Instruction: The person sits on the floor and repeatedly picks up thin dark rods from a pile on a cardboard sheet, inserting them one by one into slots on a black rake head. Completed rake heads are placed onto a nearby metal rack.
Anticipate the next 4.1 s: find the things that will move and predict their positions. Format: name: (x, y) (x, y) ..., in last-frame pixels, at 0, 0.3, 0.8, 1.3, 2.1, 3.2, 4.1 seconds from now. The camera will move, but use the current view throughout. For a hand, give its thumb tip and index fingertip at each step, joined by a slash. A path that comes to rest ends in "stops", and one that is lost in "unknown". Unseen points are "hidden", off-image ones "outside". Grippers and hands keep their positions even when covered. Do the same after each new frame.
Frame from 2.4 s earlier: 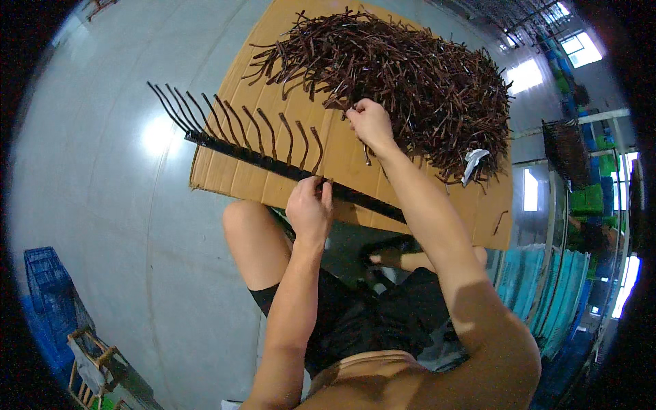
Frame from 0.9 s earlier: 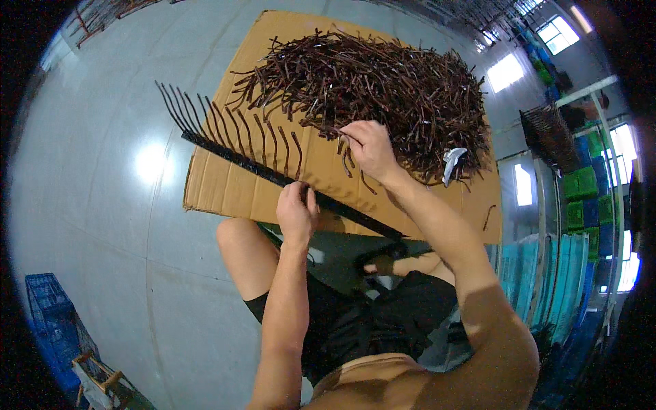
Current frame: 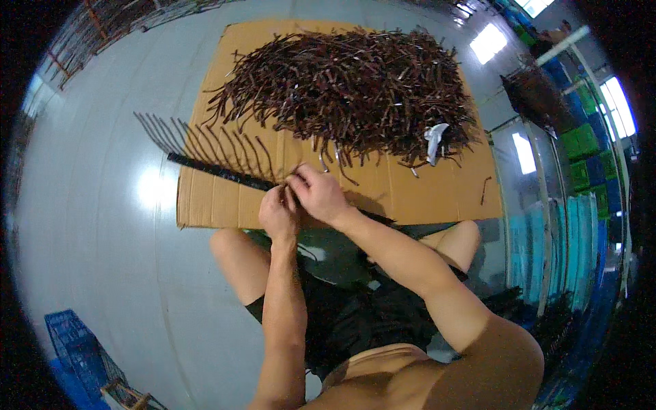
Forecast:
black slotted rake head: (272, 188) (265, 181) (269, 189) (283, 188) (284, 193) (265, 192) (273, 185)
thin curved brown rod: hidden hidden hidden hidden (413, 167) (297, 173) (314, 176)
left hand: (285, 189)/(285, 188) (285, 190)/(281, 188) (293, 192)/(286, 188) (287, 187)/(282, 187) (288, 187)/(277, 184) (295, 196)/(290, 194) (303, 190)/(299, 190)
right hand: (291, 181)/(293, 176) (297, 173)/(297, 161) (328, 160)/(333, 150) (505, 107)/(501, 109) (416, 176)/(414, 171) (294, 180)/(297, 173) (305, 184)/(308, 181)

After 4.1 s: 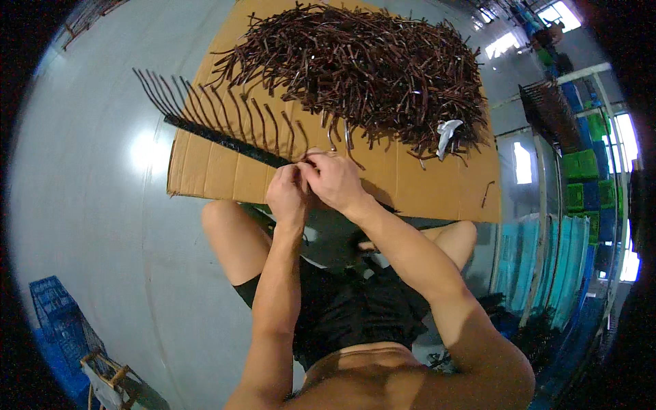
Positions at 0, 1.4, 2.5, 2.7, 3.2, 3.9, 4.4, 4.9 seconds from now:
black slotted rake head: (272, 160) (255, 151) (253, 152) (252, 154) (258, 155) (253, 153) (249, 149) (247, 150)
thin curved brown rod: (318, 155) (292, 128) hidden hidden hidden hidden hidden hidden
thin curved brown rod: hidden (321, 138) (292, 130) (289, 132) hidden hidden hidden hidden
thin curved brown rod: hidden hidden (325, 137) (321, 146) (306, 122) (314, 136) (307, 151) (324, 151)
right hand: (307, 162)/(310, 159) (307, 154)/(313, 149) (329, 152)/(339, 152) (328, 147)/(333, 146) (310, 132)/(311, 128) (309, 137)/(309, 138) (300, 158)/(303, 154) (318, 157)/(319, 154)

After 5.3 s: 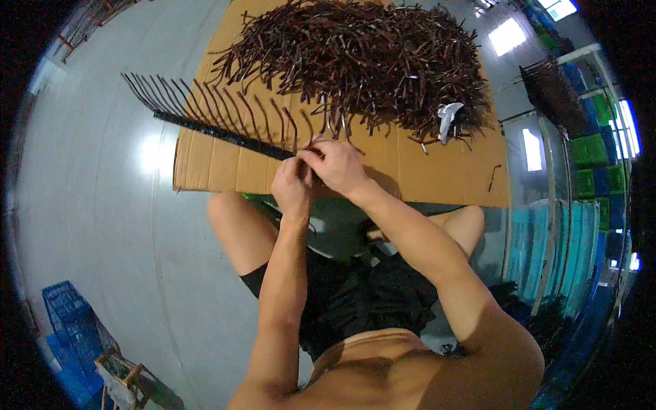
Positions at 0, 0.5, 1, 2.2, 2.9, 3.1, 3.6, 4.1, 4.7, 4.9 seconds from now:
black slotted rake head: (251, 145) (274, 130) (250, 141) (259, 136) (244, 136) (243, 136) (239, 135) (243, 135) (237, 140) (239, 127)
thin curved brown rod: hidden (327, 108) (318, 139) (311, 147) (292, 132) (295, 128) (293, 129) hidden hidden hidden
thin curved brown rod: hidden hidden hidden hidden (319, 117) (335, 114) (337, 130) (304, 131) (292, 130) (306, 143)
left hand: (306, 161)/(302, 161) (303, 159)/(297, 156) (301, 164)/(296, 162) (303, 160)/(297, 159) (309, 162)/(301, 160) (310, 160)/(304, 158) (309, 160)/(304, 159) (294, 159)/(287, 158) (287, 161)/(283, 160) (299, 160)/(296, 160)
right hand: (304, 152)/(311, 151) (336, 119)/(335, 118) (315, 144)/(315, 135) (306, 155)/(305, 146) (329, 119)/(326, 114) (331, 120)/(333, 114) (317, 147)/(320, 143) (311, 134)/(306, 128) (294, 135)/(300, 122) (302, 144)/(302, 139)

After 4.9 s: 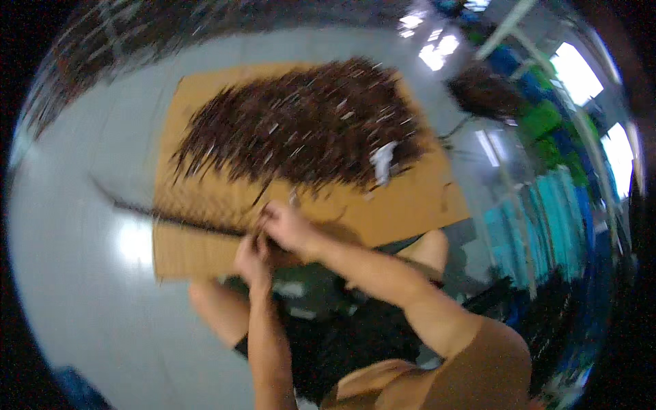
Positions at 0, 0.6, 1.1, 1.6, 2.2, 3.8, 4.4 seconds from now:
black slotted rake head: (195, 224) (195, 221) (192, 223) (185, 226) (180, 224) (167, 236) (167, 236)
thin curved brown rod: (262, 215) (272, 202) (267, 200) (253, 205) (248, 200) hidden hidden
thin curved brown rod: hidden (255, 194) (255, 194) (255, 194) (268, 198) hidden hidden
left hand: (260, 232)/(258, 232) (264, 227)/(261, 226) (264, 228)/(260, 228) (258, 229)/(255, 231) (264, 228)/(260, 228) (405, 292)/(390, 302) (592, 124)/(591, 131)
right hand: (259, 217)/(258, 212) (265, 217)/(268, 212) (262, 220)/(267, 215) (270, 207)/(265, 201) (267, 208)/(270, 208) (490, 57)/(489, 57) outside

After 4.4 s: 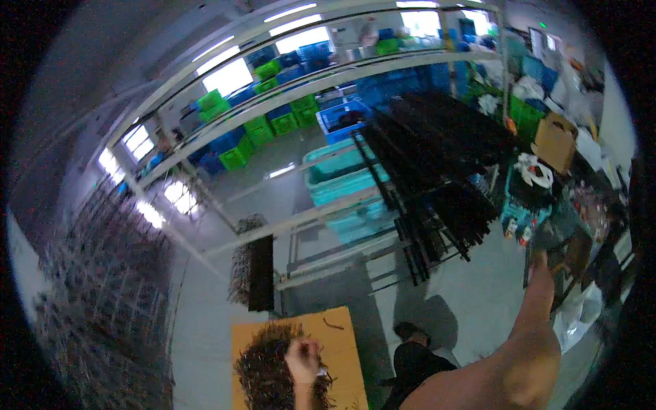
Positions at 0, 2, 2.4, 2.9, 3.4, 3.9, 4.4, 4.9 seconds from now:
wheeled metal rack: (328, 174) (310, 187) (298, 190) (290, 202) (285, 206) (282, 207) (280, 188) (265, 185)
left hand: (307, 339)/(310, 339) (232, 119)/(231, 131) (208, 135)/(206, 145) (187, 144)/(186, 148) (185, 148)/(185, 154) (189, 147)/(190, 153) (177, 154)/(175, 157) (134, 189)/(127, 182)
right hand: (517, 254)/(520, 257) (518, 118)/(525, 115) (510, 119)/(517, 115) (494, 118)/(500, 113) (488, 116)/(493, 113) (484, 121)/(490, 115) (499, 131)/(484, 132) (465, 141)/(448, 143)

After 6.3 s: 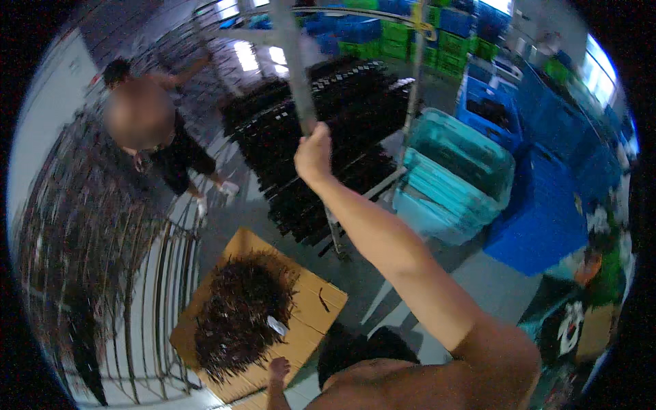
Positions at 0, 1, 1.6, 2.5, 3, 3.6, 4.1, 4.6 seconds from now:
black slotted rake head: outside outside outside outside outside (215, 398) (220, 391) (226, 404)
wheeled metal rack: (318, 123) (269, 123) (282, 159) stops
left hand: (279, 356)/(283, 358) (401, 403)/(406, 403) (385, 379)/(387, 377) (402, 409)/(406, 409) (285, 408)/(288, 409) (280, 381)/(273, 380) (271, 379)/(268, 379) (269, 380)/(268, 379)
right hand: (304, 138)/(317, 124) (207, 133)/(212, 124) (336, 259)/(335, 255) (376, 321)/(379, 315) (266, 346)/(271, 346) (264, 361)/(261, 361) (265, 362)/(260, 362) (262, 357)/(257, 357)

